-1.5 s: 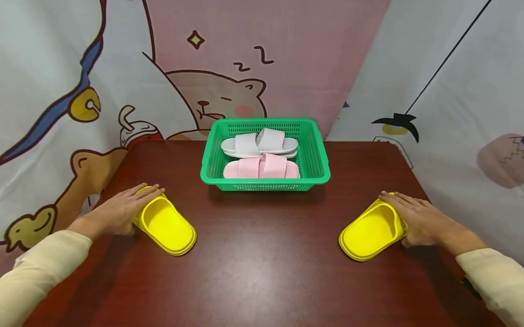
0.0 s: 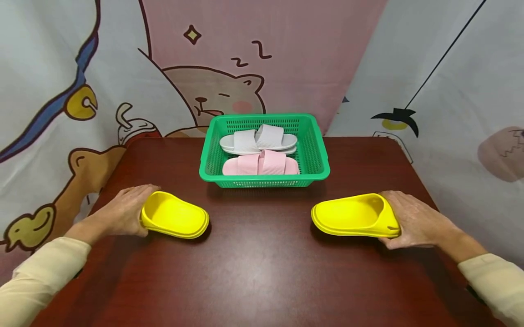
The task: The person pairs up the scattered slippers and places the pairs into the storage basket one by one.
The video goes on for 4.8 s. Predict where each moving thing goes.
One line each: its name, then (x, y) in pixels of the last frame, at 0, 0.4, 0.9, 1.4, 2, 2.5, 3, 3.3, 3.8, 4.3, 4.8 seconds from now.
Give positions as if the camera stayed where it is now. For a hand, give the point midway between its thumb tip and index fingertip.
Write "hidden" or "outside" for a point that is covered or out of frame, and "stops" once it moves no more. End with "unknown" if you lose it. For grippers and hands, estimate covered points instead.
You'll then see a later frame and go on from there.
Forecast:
yellow slipper: (168, 213) (177, 214) (184, 215) (194, 219) (213, 222) (228, 226) (242, 227) (243, 228) (244, 231) (252, 232) (255, 232)
yellow slipper: (360, 216) (353, 216) (348, 215) (334, 215) (320, 215) (310, 217) (306, 219) (301, 221) (295, 224) (284, 225) (274, 227)
left hand: (159, 211) (168, 213) (174, 216) (183, 220) (202, 223) (221, 227) (236, 225) (239, 227) (245, 229) (255, 232) (259, 232)
right hand: (386, 220) (379, 220) (372, 219) (360, 219) (345, 217) (334, 217) (329, 218) (324, 220) (319, 222) (305, 225) (298, 226)

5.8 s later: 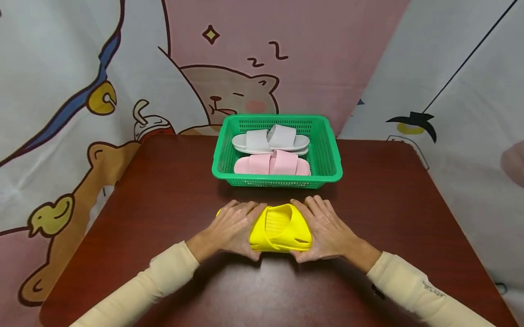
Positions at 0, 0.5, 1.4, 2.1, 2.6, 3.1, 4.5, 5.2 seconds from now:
yellow slipper: (265, 232) (255, 227) (256, 230) (250, 218) (252, 203) (257, 189) (266, 141) (269, 134)
yellow slipper: (277, 227) (278, 223) (280, 223) (275, 209) (278, 195) (282, 181) (281, 130) (279, 123)
left hand: (269, 230) (261, 227) (257, 229) (250, 216) (253, 200) (256, 186) (266, 138) (269, 132)
right hand: (297, 228) (295, 225) (337, 163) (338, 170) stops

